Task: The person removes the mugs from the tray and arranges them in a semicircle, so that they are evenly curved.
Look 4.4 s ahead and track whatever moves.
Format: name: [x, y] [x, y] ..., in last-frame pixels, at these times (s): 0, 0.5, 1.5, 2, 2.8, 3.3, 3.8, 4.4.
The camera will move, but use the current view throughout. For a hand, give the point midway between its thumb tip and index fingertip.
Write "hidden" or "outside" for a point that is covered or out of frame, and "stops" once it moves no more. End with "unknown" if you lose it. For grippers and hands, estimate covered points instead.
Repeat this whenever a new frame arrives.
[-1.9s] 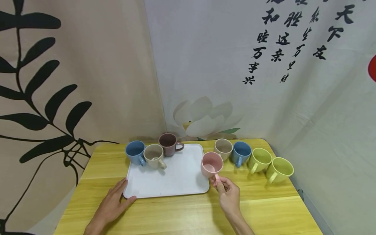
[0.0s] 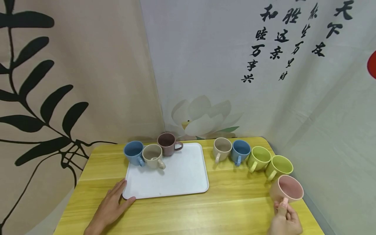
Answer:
pink mug: [287, 190] [294, 192] [296, 189] stops
right hand: [278, 200] [284, 198] [280, 190] [278, 188] [280, 192] [253, 184] [212, 174] [178, 168]

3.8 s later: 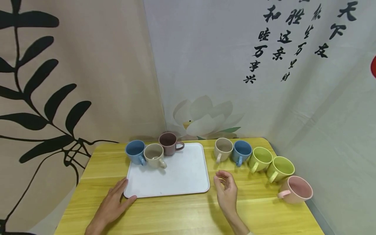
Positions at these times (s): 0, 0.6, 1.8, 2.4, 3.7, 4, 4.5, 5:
beige mug: [154, 156] [154, 156] [154, 156] [155, 157] [185, 166] [198, 170] [219, 176] [239, 183]
right hand: [213, 174] [179, 168] [158, 164] [160, 164] [193, 174] [206, 179] [226, 187] [245, 194]

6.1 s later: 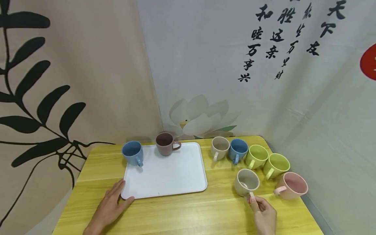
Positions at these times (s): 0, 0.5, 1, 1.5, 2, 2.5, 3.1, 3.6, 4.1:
beige mug: [247, 182] [245, 182] [244, 181] [255, 189] [283, 199] [300, 209] stops
right hand: [247, 196] [233, 194] [229, 192] [236, 196] [260, 206] [278, 210] [279, 204] [277, 202] unknown

